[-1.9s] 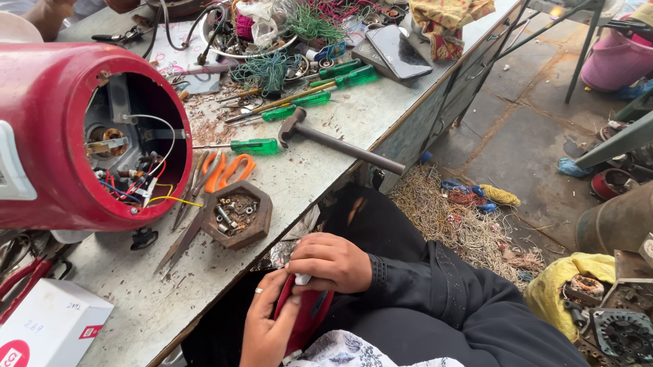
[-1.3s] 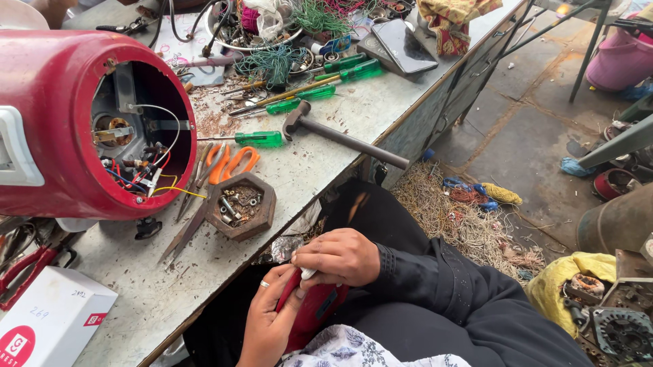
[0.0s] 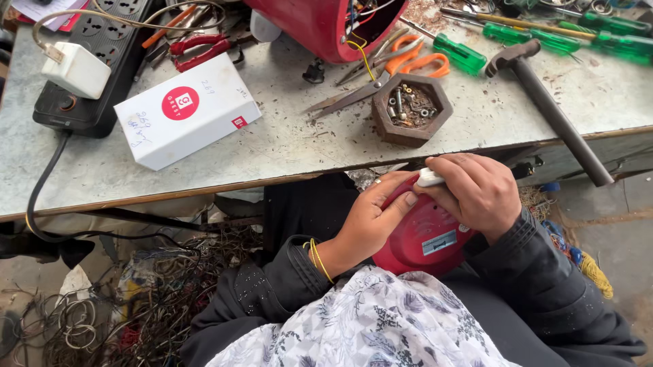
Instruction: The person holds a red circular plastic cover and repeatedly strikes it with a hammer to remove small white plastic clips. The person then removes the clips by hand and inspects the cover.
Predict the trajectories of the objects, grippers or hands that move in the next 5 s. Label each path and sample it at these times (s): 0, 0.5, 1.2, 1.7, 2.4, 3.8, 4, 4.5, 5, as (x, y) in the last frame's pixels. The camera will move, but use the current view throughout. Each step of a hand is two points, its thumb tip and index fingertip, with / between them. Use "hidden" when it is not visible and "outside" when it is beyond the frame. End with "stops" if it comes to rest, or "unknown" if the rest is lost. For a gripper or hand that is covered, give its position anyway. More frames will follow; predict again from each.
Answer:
red round cover with white clips: (423, 229) (420, 226) (464, 168) (447, 170) (391, 137) (374, 121) (373, 117) (390, 134) (369, 144)
dark claw hammer: (555, 116) (555, 116) (555, 116) (555, 116) (555, 116) (567, 101) (553, 111) (544, 119) (540, 123)
left hand: (413, 198)/(422, 178) (409, 193)/(414, 176) (419, 217)/(423, 170) (403, 193)/(405, 183) (392, 188)/(423, 169) (344, 156)/(317, 111) (331, 152)/(272, 93) (299, 116)/(329, 114) (331, 134)/(342, 110)
right hand: (423, 188)/(432, 161) (414, 175)/(426, 162) (533, 136)/(546, 119) (485, 168)/(510, 129) (530, 146)/(561, 125) (582, 137)/(596, 113) (573, 142)/(590, 116) (540, 154)/(542, 127) (531, 163)/(540, 140)

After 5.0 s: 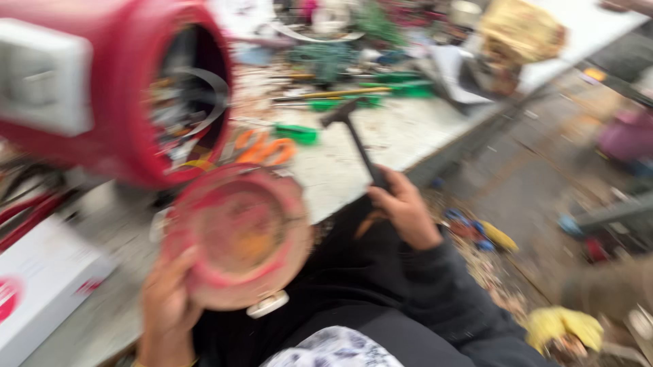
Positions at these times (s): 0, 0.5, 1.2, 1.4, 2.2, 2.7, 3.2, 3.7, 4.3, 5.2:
red round cover with white clips: (237, 236) (225, 224) (219, 226) (219, 222) (237, 214) (243, 217) (247, 213) stops
left hand: (192, 248)/(197, 217) (191, 230)/(196, 207) (196, 229)/(200, 208) (198, 223)/(202, 203) (194, 227)/(200, 204) (213, 232)/(206, 207) (220, 229)/(208, 200) (218, 229)/(207, 198) (209, 224)/(206, 199) (212, 223)/(207, 202)

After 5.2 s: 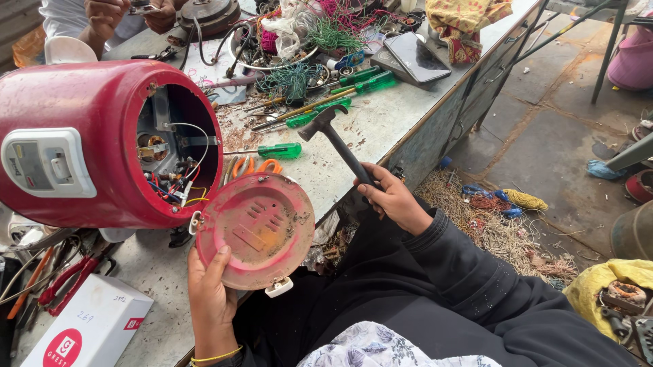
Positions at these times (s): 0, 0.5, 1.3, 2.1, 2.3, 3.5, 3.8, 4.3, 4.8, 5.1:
red round cover with white clips: (255, 230) (257, 231) (255, 226) (247, 227) (248, 228) (267, 225) stops
dark claw hammer: (349, 158) (349, 156) (354, 155) (451, 151) (396, 166) (343, 188) (351, 189) (342, 194) (378, 173) (376, 172)
right hand: (359, 188)/(357, 164) (361, 187)/(358, 163) (367, 187)/(361, 171) (461, 157)/(435, 150) (422, 165)/(388, 169) (360, 220)/(348, 181) (364, 218)/(347, 180) (362, 222)/(341, 187) (387, 203)/(380, 163) (390, 204)/(382, 165)

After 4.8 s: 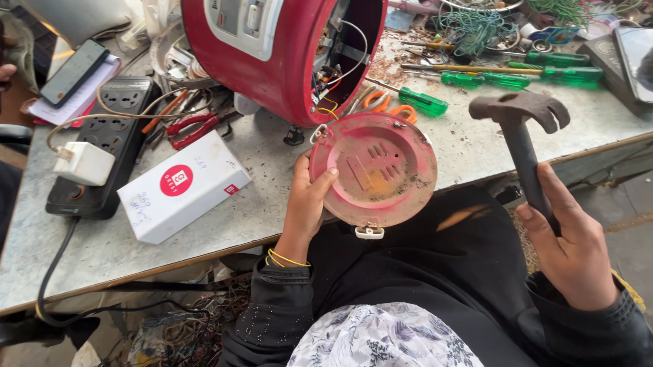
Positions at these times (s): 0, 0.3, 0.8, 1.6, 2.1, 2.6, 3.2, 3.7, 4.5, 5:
red round cover with white clips: (372, 170) (374, 169) (362, 165) (424, 266) (443, 215) (354, 174) (363, 169) stops
dark claw hammer: (531, 175) (519, 174) (552, 159) (464, 206) (512, 188) (511, 189) (497, 194) (484, 199) (467, 188) (455, 178)
left hand: (332, 170)/(326, 148) (332, 168)/(325, 148) (319, 163)/(318, 142) (380, 199)/(400, 195) (409, 252)/(403, 205) (319, 201)/(322, 176) (325, 169)/(320, 152) (322, 171)/(318, 151) (326, 174)/(318, 148) (324, 173)/(318, 146)
right hand: (520, 210)/(541, 166) (515, 213)/(531, 170) (544, 201)/(572, 157) (468, 229)/(449, 205) (493, 202)/(486, 189) (499, 202)/(495, 188) (486, 216)/(484, 194) (479, 223)/(485, 182) (466, 219)/(472, 175) (456, 208)/(452, 165)

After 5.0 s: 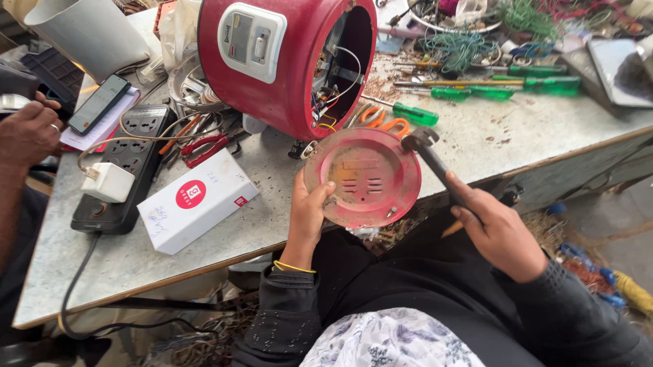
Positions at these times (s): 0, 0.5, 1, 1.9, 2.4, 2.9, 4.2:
red round cover with white clips: (362, 177) (364, 177) (363, 176) (361, 176) (387, 182) (357, 168) (377, 170)
dark claw hammer: (452, 183) (441, 186) (446, 185) (486, 177) hidden hidden hidden
left hand: (329, 183)/(323, 158) (331, 185)/(324, 159) (330, 186)/(324, 162) (327, 186)/(320, 164) (340, 193)/(331, 169) (309, 194)/(303, 173) (342, 208)/(329, 188)
right hand: (455, 212)/(448, 172) (451, 213)/(441, 173) (454, 215)/(450, 174) (486, 209)/(490, 165) (430, 186)/(427, 145) (409, 187)/(404, 146) (441, 230)/(437, 191)

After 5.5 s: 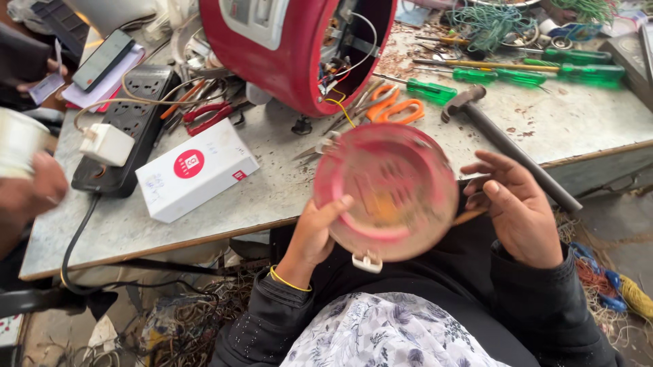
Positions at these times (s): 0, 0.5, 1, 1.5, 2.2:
red round cover with white clips: (386, 192) (368, 167) (379, 164) (377, 161) (376, 158)
left hand: (345, 201)/(352, 179) (334, 176)/(330, 152) (337, 165)/(324, 138) (346, 170)/(307, 131) (319, 171)/(308, 149)
right hand: (491, 183)/(479, 156) (506, 170)/(519, 151) (502, 173)/(516, 151) (491, 179)/(513, 144) (459, 203)/(452, 184)

